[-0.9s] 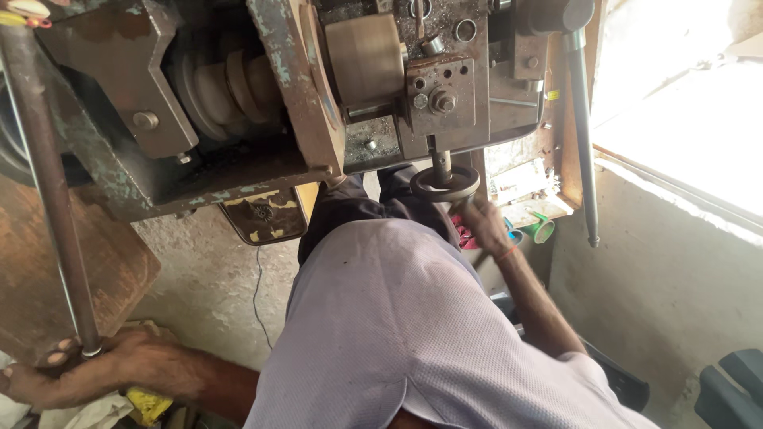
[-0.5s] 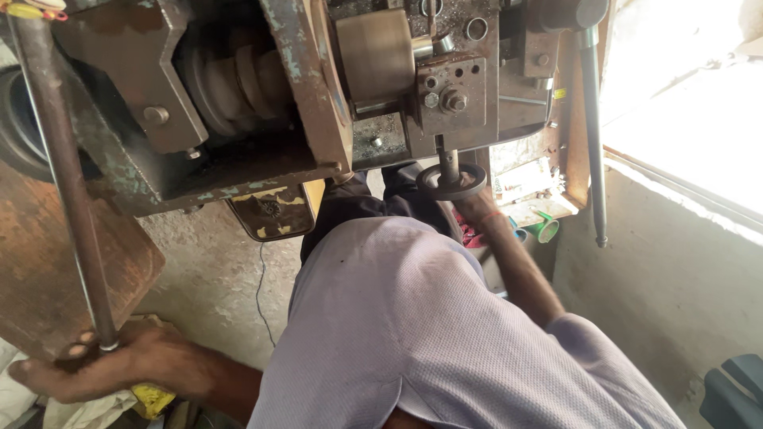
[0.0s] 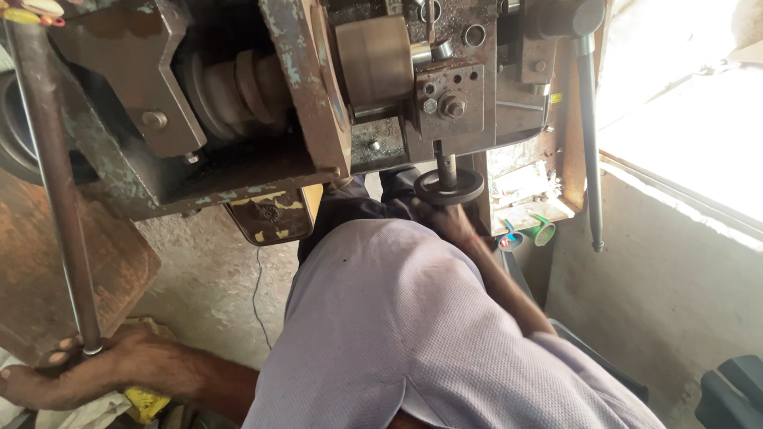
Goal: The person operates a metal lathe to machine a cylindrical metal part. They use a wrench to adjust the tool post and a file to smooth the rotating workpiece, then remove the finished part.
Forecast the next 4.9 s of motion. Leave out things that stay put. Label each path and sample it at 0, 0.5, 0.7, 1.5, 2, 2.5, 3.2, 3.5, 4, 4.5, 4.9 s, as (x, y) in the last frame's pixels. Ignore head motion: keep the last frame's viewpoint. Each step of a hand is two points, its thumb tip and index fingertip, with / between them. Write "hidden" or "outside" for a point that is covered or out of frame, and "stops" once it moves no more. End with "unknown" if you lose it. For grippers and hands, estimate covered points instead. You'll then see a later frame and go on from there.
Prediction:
long steel lever with ball end: (57, 193) (58, 192) (58, 191) (63, 190) (82, 183) (132, 179) (184, 205) (193, 200) (160, 198) (207, 276) (232, 309)
small metal ring: (422, 52) (422, 52) (422, 52) (422, 52) (422, 52) (422, 52) (446, 25) (514, 37) (563, 226) (487, 270) (448, 271)
left hand: (15, 383)/(51, 367) (21, 375)/(46, 357) (24, 375)/(26, 353) (28, 377)/(23, 354) (66, 364)/(81, 347) (203, 316)/(214, 306) (246, 322)/(253, 304) (250, 318)/(255, 299) (237, 311)/(235, 305) (296, 360)/(291, 356) (445, 278)/(447, 258)
right hand: (430, 192)/(427, 194) (501, 171)/(465, 179) (503, 168)/(466, 174) (462, 200)/(452, 201) (445, 211)/(434, 215) (523, 127)/(527, 131) (454, 36)/(441, 41) (511, 53)/(517, 40) (579, 213)/(554, 221) (509, 267)/(484, 268) (455, 281)/(445, 262)

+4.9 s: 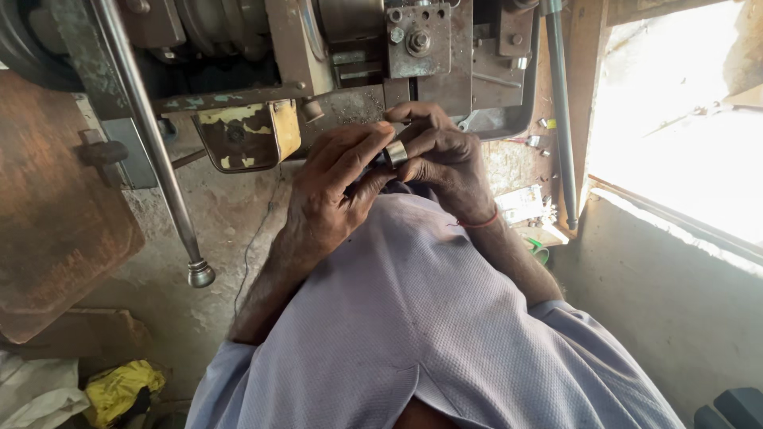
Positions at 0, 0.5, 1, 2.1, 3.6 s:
small metal ring: (396, 153) (399, 161) (395, 129) (342, 123) (393, 112)
left hand: (398, 174)/(390, 127) (414, 171)/(398, 151) (412, 143)/(400, 100) (325, 125)/(326, 115) (394, 131)/(385, 91)
right hand: (407, 175)/(399, 159) (457, 161)/(455, 165) (471, 118)/(471, 112) (479, 110)/(474, 112) (474, 160)/(486, 128)

